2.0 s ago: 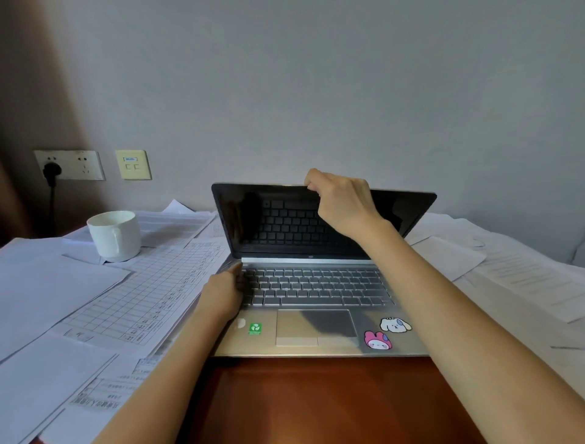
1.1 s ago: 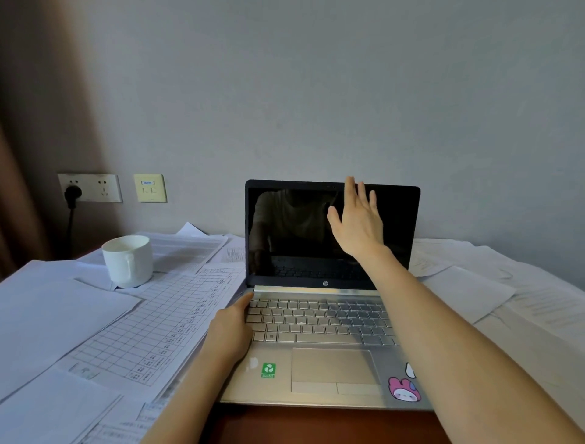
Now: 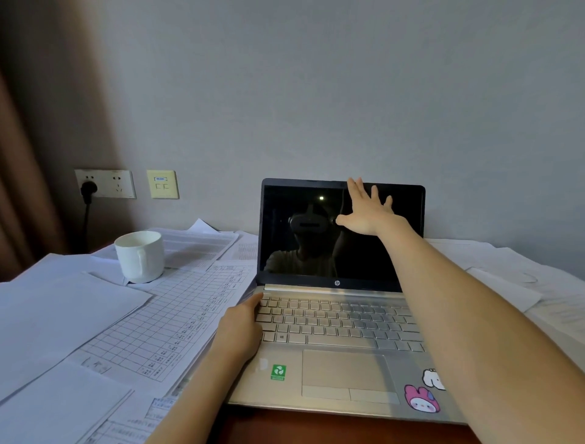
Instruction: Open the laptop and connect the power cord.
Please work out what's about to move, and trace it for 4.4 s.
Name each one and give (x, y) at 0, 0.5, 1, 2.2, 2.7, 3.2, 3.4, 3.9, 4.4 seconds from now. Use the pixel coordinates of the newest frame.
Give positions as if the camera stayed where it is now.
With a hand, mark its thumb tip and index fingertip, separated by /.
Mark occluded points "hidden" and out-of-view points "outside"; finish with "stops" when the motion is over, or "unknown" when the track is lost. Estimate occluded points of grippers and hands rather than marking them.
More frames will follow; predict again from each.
left hand: (247, 314)/(265, 284) (248, 314)/(261, 282) (252, 312)/(254, 289) (409, 284)/(417, 260) (467, 252)/(480, 236) (494, 178)/(498, 163) (519, 167)/(525, 153) outside outside
right hand: (338, 218)/(349, 178) (372, 268)/(379, 226) (424, 328)/(418, 302) (448, 301)/(445, 277) (478, 266)/(478, 251) (535, 206)/(533, 194) (584, 201)/(579, 189) outside outside

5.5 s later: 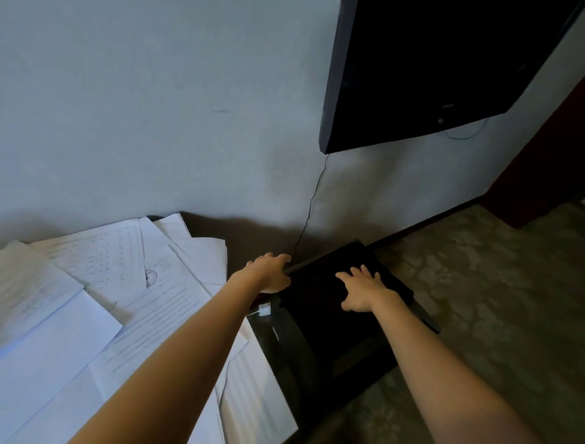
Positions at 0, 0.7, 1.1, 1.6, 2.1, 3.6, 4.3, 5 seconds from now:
dark laptop bag: (338, 302) (338, 302) (338, 302) (360, 279) (369, 281) (375, 290) (382, 283) (384, 278)
black power adapter with cord: hidden hidden hidden hidden hidden (377, 305) (368, 274) (358, 263)
left hand: (287, 279)/(289, 255) (307, 282)/(297, 268) (303, 293)/(292, 282) (320, 274)/(298, 245) (337, 267)/(336, 267) (335, 302)/(329, 263) (361, 298)/(341, 271) (358, 255)/(359, 259)
right hand: (347, 302)/(336, 270) (352, 295)/(326, 274) (335, 284)/(326, 274) (347, 244)/(341, 249) (367, 250)/(341, 239) (343, 319)/(341, 319) (364, 266)/(384, 264) (358, 249)/(350, 244)

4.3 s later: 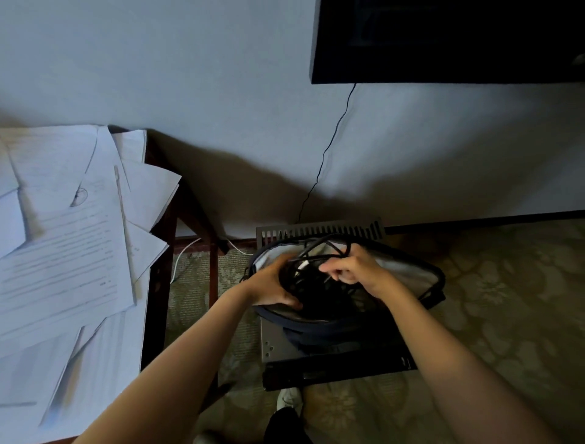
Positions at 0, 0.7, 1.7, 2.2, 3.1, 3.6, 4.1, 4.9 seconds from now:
dark laptop bag: (343, 295) (341, 292) (338, 313) (333, 305) (311, 296) (311, 296) (311, 296) hidden
black power adapter with cord: (322, 279) (317, 259) (322, 229) (318, 199) (316, 178) (272, 173) (85, 197) outside
left hand: (301, 304)/(301, 259) (320, 250)/(320, 256) (330, 210)/(321, 221) (331, 179)/(322, 189) (313, 114)/(312, 133) (220, 100)/(229, 121) outside outside
right hand: (316, 268)/(336, 278) (323, 242)/(320, 231) (339, 278)/(346, 275) (318, 249)/(327, 220) (285, 232)/(288, 219) (278, 213)/(275, 209) (156, 189)/(165, 191) outside

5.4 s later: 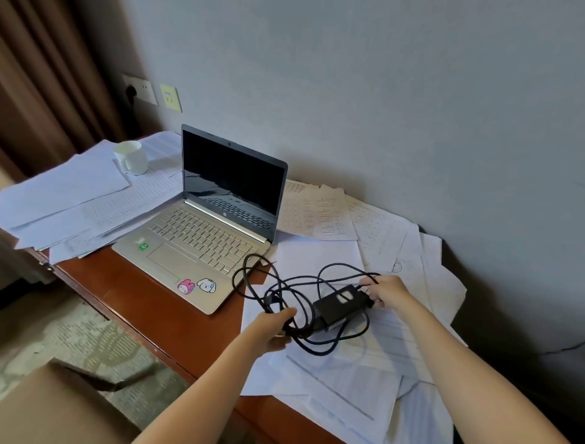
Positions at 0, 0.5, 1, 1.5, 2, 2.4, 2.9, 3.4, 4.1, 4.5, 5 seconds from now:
black power adapter with cord: (340, 307) (332, 299) (330, 295) (328, 292) (323, 294) (330, 293) (330, 295) stops
left hand: (296, 310)/(291, 324) (305, 289)/(308, 303) (323, 253)/(323, 252) (286, 247)/(289, 252) (278, 260)/(278, 265) (251, 252)/(259, 245) (252, 253)/(265, 242) (253, 255)/(263, 243) (255, 253)/(262, 246) (297, 278)/(294, 277) (326, 323)/(319, 321)
right hand: (374, 293)/(358, 284) (359, 276)/(355, 282) (345, 263)/(336, 253) (357, 266)/(367, 251) (293, 240)/(286, 249) (276, 259)/(267, 257) (274, 262)/(267, 260) (270, 257)/(271, 255) (279, 252)/(278, 247) (347, 285)/(360, 276) (332, 293)/(334, 300)

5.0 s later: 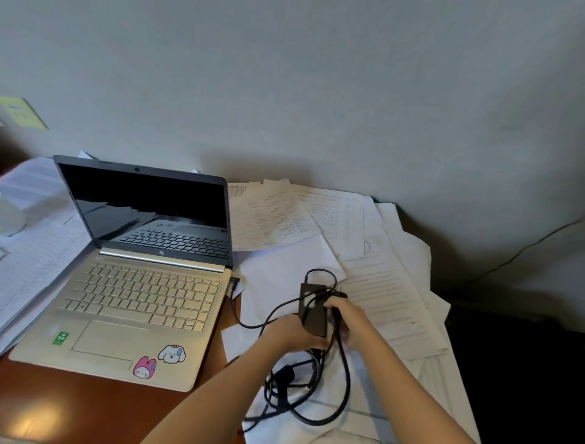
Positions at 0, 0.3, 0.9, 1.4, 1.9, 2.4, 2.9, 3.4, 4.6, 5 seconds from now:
black power adapter with cord: (314, 311) (322, 302) (345, 209) (359, 154) (315, 104) (224, 85) (196, 91) (178, 94) (20, 53) outside
left hand: (326, 343)/(317, 343) (324, 304)/(306, 323) (345, 205)/(337, 232) (300, 191)/(264, 189) (286, 213)/(279, 211) (252, 159)/(246, 145) (183, 102)/(174, 78) (199, 140)/(185, 99) (54, 78)/(43, 71) outside
right hand: (320, 306)/(325, 313) (320, 299)/(321, 310) (344, 212)/(342, 224) (358, 161)/(363, 167) (322, 117)/(332, 109) (248, 100)/(240, 66) (261, 102)/(223, 89) (190, 64)/(179, 78) (133, 109)/(111, 96) (90, 137)/(80, 119)

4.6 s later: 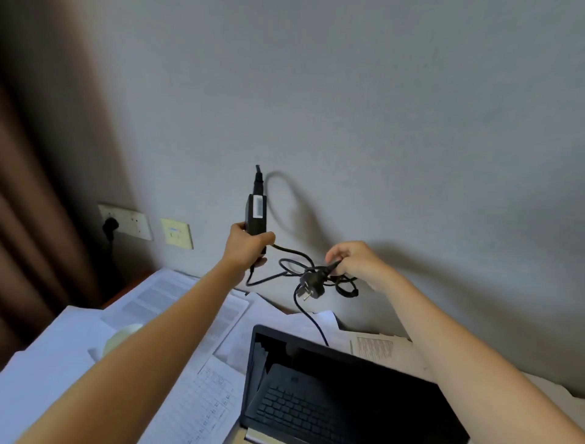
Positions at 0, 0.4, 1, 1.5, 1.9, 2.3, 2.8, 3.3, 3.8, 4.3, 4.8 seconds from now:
black power adapter with cord: (257, 220) (174, 233) (102, 248) (110, 276) (138, 296) (144, 300) (126, 302) (133, 301) (140, 300) (131, 298) (118, 291)
left hand: (272, 240)/(258, 229) (198, 235)/(194, 237) (131, 242)/(127, 250) (135, 291)/(125, 291) (153, 317)/(145, 291) (167, 310)/(173, 301) (160, 271)/(166, 266) (174, 276)/(194, 260) (181, 263)/(186, 261) (153, 243)/(155, 234) (135, 210)/(135, 208)
right hand: (336, 273)/(326, 264) (279, 295)/(283, 280) (216, 198)/(202, 211) (162, 222)/(155, 221) (162, 256)/(146, 253) (191, 254)/(169, 258) (198, 272)/(186, 277) (187, 292)/(186, 292) (174, 268)/(167, 277) (205, 266)/(201, 271) (187, 266)/(180, 242)

